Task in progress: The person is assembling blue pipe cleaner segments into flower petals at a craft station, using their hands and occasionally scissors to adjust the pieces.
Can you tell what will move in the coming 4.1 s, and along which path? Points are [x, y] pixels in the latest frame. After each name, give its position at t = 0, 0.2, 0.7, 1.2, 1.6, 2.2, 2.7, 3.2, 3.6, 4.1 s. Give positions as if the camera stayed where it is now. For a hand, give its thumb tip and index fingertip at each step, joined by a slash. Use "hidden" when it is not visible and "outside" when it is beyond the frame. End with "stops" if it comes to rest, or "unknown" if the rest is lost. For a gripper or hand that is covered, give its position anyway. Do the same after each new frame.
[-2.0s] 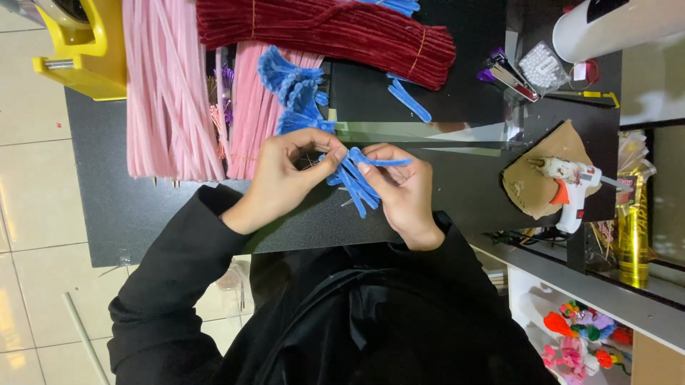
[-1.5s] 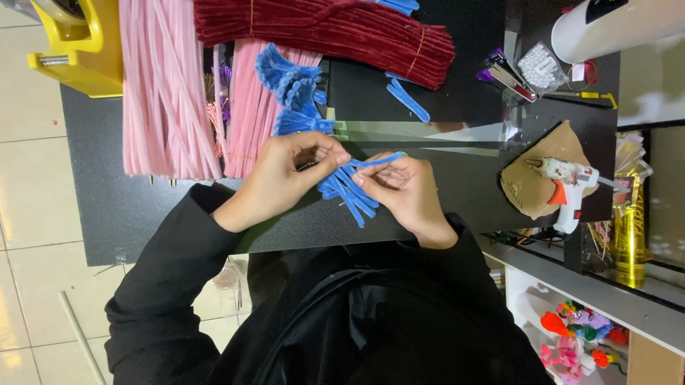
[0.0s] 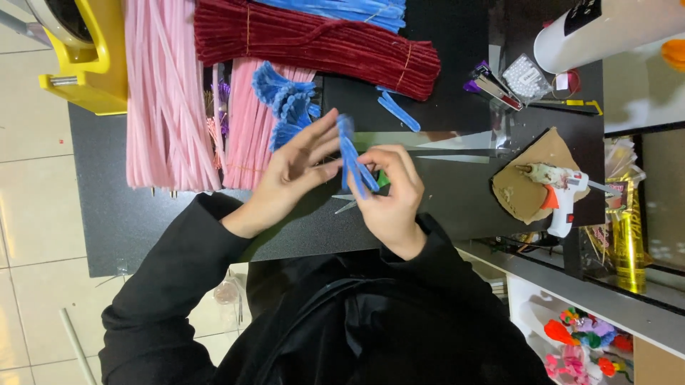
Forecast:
blue pipe cleaner petal with loose ends: [350, 156] [343, 147] [350, 167] [349, 163] [342, 153] [344, 175] [336, 170] [333, 169] [330, 173] [330, 174]
folded blue pipe cleaner segment: [399, 112] [399, 112] [399, 112] [399, 112] [402, 116] [397, 133] [403, 144] [383, 147] [362, 151] [346, 151]
left hand: [337, 172]/[337, 110] [335, 160]/[344, 123] [347, 173]/[344, 117] [344, 158]/[347, 142] [332, 149]/[331, 131] [344, 168]/[337, 133] [344, 177]/[329, 135] [349, 164]/[341, 140] [348, 166]/[343, 150] [346, 165]/[341, 149]
right hand: [353, 163]/[359, 157] [337, 174]/[338, 170] [352, 156]/[351, 130] [378, 126]/[373, 126] [418, 127]/[418, 123] [410, 149]/[408, 138] [417, 150]/[424, 146] [398, 148]/[407, 137] [373, 153]/[380, 127] [355, 156]/[357, 127]

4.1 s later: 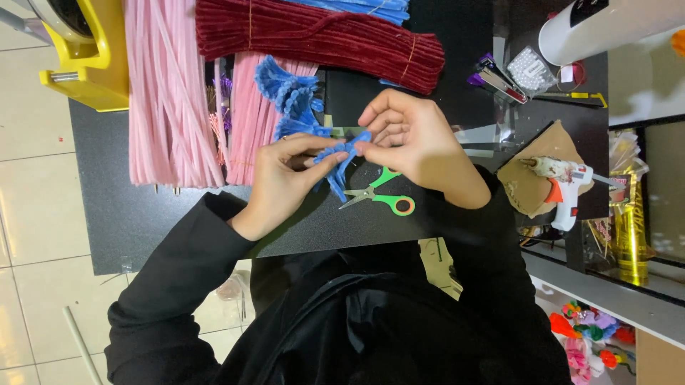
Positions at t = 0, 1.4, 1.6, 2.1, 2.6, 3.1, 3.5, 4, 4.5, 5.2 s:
left hand: [351, 159]/[346, 143] [326, 137]/[324, 129] [332, 140]/[330, 131] [343, 148]/[343, 133] [340, 147]/[341, 133] [339, 142]/[339, 133] [333, 142]/[333, 136] [344, 146]/[343, 143] [340, 144]/[338, 139] [348, 154]/[348, 134]
right hand: [360, 150]/[362, 121] [344, 153]/[338, 145] [339, 156]/[340, 132] [360, 150]/[364, 143] [344, 154]/[350, 148] [336, 163]/[336, 161] [352, 154]/[344, 153] [342, 169]/[338, 170] [328, 172]/[332, 159] [350, 153]/[351, 149]

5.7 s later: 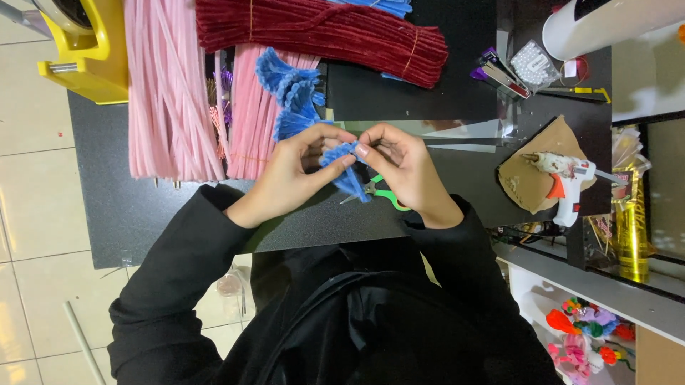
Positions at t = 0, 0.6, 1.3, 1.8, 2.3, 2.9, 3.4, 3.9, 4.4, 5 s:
blue pipe cleaner petal with loose ends: [342, 167] [325, 166] [325, 164] [329, 164] [328, 159] [330, 164] [331, 168] [334, 175] [330, 174] [330, 169]
folded blue pipe cleaner segment: [392, 77] [392, 77] [397, 67] [413, 85] [405, 90] [374, 135] [361, 138] hidden hidden hidden
left hand: [356, 162]/[359, 137] [349, 141]/[351, 133] [337, 140]/[343, 137] [339, 143]/[342, 139] [339, 137]/[339, 131] [342, 141]/[341, 134] [341, 143]/[337, 133] [343, 142]/[342, 134] [339, 134]/[339, 130] [331, 127]/[332, 125]
right hand: [356, 149]/[355, 149] [395, 110]/[398, 98] [420, 91]/[403, 74] [423, 91]/[414, 86] [425, 104]/[419, 97] [395, 138]/[387, 136] [385, 139]/[377, 134] [349, 139]/[352, 128] [340, 150]/[338, 148] [344, 164]/[339, 162]

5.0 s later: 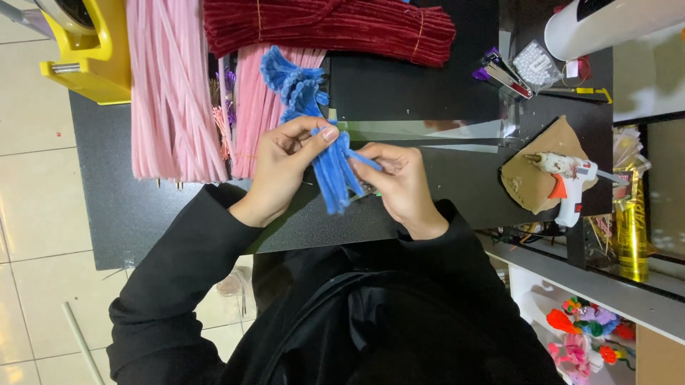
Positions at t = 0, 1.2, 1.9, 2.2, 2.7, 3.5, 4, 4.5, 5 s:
blue pipe cleaner petal with loose ends: [334, 169] [340, 178] [343, 180] [343, 178] [335, 167] [326, 167] stops
left hand: [336, 126]/[337, 125] [346, 151]/[347, 143] [347, 153]/[350, 144] [347, 151]/[349, 138] [345, 148]/[347, 129] [339, 148]/[340, 135] [346, 157]/[344, 126] [346, 154]/[347, 131] [343, 148]/[340, 124]
right hand: [348, 164]/[343, 162] [360, 189]/[355, 162] [354, 168]/[352, 159] [350, 168]/[350, 162] [354, 163]/[355, 158] [359, 161]/[357, 154] [347, 166]/[350, 149] [349, 166]/[353, 157] [354, 159]/[355, 151]

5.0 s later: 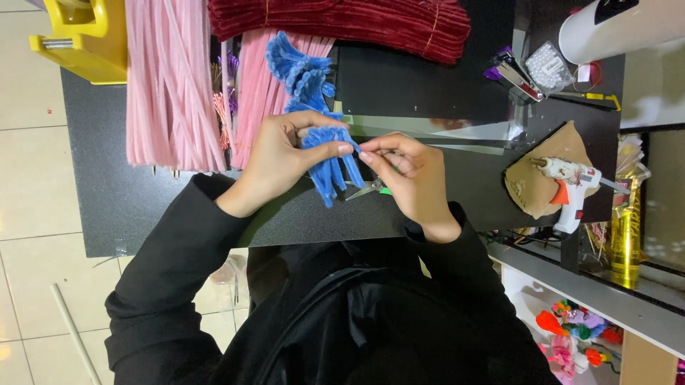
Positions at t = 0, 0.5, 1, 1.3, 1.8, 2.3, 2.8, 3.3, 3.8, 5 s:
blue pipe cleaner petal with loose ends: [330, 159] [325, 160] [322, 159] [335, 157] [336, 160] [333, 164] [341, 145] [339, 144] [331, 142] [342, 134]
right hand: [361, 156]/[362, 148] [346, 167]/[351, 154] [342, 169]/[344, 162] [353, 162]/[359, 150] [360, 154]/[356, 147] [352, 166]/[350, 154] [357, 152]/[359, 146] [358, 152]/[359, 147] [351, 154]/[356, 146] [363, 142]/[357, 155]

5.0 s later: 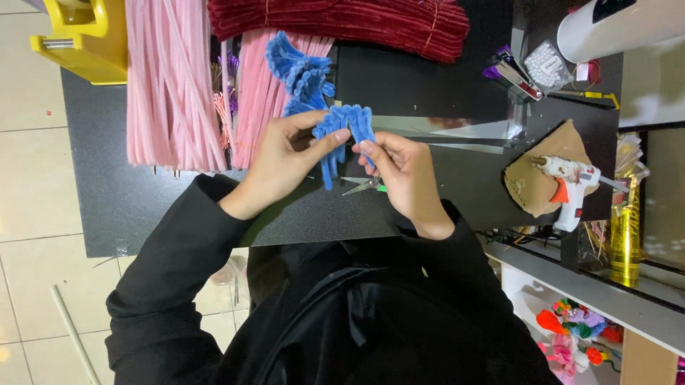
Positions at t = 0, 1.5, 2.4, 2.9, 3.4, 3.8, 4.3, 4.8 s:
left hand: [357, 134]/[356, 119] [344, 132]/[351, 110] [334, 130]/[353, 111] [341, 125]/[356, 111] [341, 119]/[347, 122] [344, 135]/[350, 119] [355, 136]/[348, 110] [354, 134]/[348, 117]

